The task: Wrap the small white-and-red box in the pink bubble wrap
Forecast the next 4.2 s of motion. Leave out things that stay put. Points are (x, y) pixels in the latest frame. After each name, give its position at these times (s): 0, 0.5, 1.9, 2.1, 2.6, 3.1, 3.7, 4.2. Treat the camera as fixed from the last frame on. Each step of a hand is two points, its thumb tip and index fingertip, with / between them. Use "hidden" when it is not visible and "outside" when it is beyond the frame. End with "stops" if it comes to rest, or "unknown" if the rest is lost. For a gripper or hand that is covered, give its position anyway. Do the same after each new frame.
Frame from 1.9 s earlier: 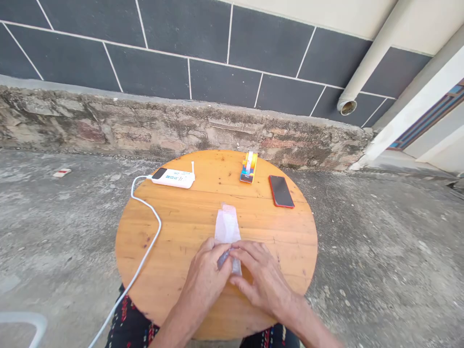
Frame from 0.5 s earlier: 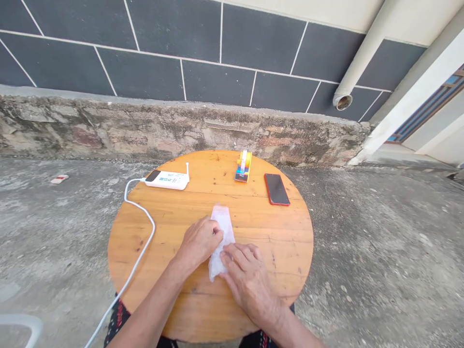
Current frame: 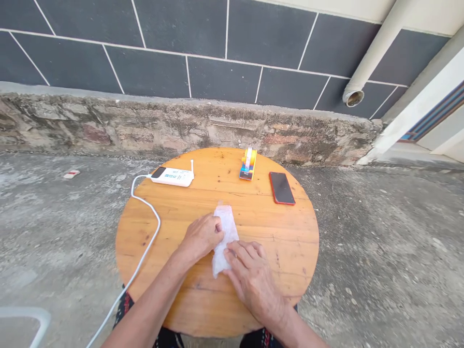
pink bubble wrap: (225, 239) (224, 238) (219, 236) (219, 235) (216, 231) (217, 229) (218, 233) (216, 233)
small white-and-red box: hidden hidden (221, 249) (221, 249) (220, 244) (220, 243) (220, 244) (217, 240)
left hand: (217, 232)/(219, 234) (215, 232)/(225, 235) (207, 244)/(220, 246) (207, 244)/(212, 250) (198, 253)/(213, 235) (215, 254)/(222, 228) (215, 258)/(224, 232) (217, 247)/(223, 229)
right hand: (228, 268)/(223, 254) (228, 265)/(222, 253) (225, 257)/(221, 245) (221, 251)/(219, 245) (217, 239)/(219, 243) (217, 236)/(220, 242) (221, 256)/(216, 240) (221, 252)/(219, 231)

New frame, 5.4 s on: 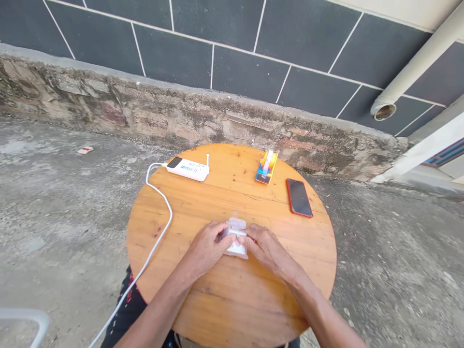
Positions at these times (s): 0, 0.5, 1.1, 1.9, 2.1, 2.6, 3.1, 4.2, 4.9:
small white-and-red box: (236, 244) (239, 244) (235, 247) (234, 250) (233, 250) (234, 253) (233, 254) (233, 252) (235, 249)
left hand: (233, 234)/(236, 233) (215, 263)/(221, 246) (223, 252)/(230, 234) (228, 251)/(235, 238) (228, 250)/(234, 239) (228, 252)/(234, 241) (227, 254)/(233, 241) (227, 256)/(233, 241) (230, 250)/(236, 236)
right hand: (239, 237)/(240, 246) (243, 241)/(236, 235) (238, 244)/(234, 245) (245, 221)/(235, 220) (244, 216)/(238, 218) (239, 227)/(234, 231) (237, 224)/(233, 221) (236, 228)/(235, 230) (246, 216)/(242, 218)

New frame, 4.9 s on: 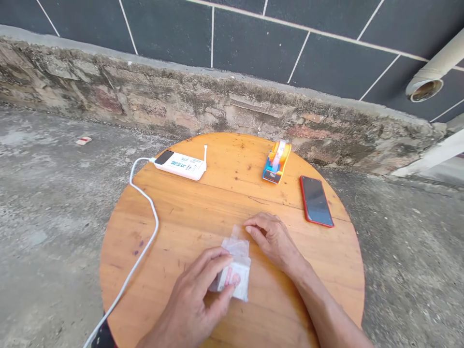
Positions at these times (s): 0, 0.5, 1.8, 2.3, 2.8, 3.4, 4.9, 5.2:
pink bubble wrap: (235, 269) (235, 268) (236, 269) (235, 270) (234, 271) (233, 270) (232, 283) (228, 280)
right hand: (250, 227)/(244, 230) (242, 243)/(234, 241) (246, 224)/(239, 225) (243, 225)/(237, 226) (244, 223)/(242, 230) (243, 228)/(238, 224) (249, 270)/(241, 274) (245, 281)/(230, 285)

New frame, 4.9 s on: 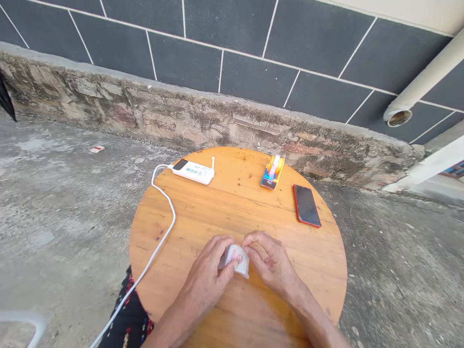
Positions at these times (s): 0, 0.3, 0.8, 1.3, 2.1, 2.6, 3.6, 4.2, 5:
left hand: (234, 258)/(237, 245) (234, 257)/(237, 239) (233, 256)/(242, 245) (233, 257)/(241, 246) (232, 256)/(240, 245) (226, 261)/(228, 234) (229, 263)/(235, 236) (226, 266)/(230, 230) (227, 260)/(232, 234)
right hand: (249, 248)/(244, 250) (246, 256)/(235, 259) (264, 266)/(246, 247) (246, 241)/(237, 240) (242, 270)/(242, 246) (242, 268)/(244, 244) (241, 267)/(243, 243) (242, 271)/(248, 243) (243, 267)/(248, 240)

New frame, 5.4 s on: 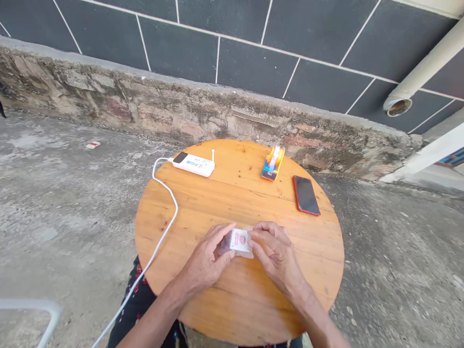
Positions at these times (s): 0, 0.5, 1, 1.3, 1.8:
right hand: (253, 241)/(248, 235) (250, 232)/(245, 236) (249, 230)/(244, 236) (247, 233)/(241, 237) (257, 252)/(262, 219)

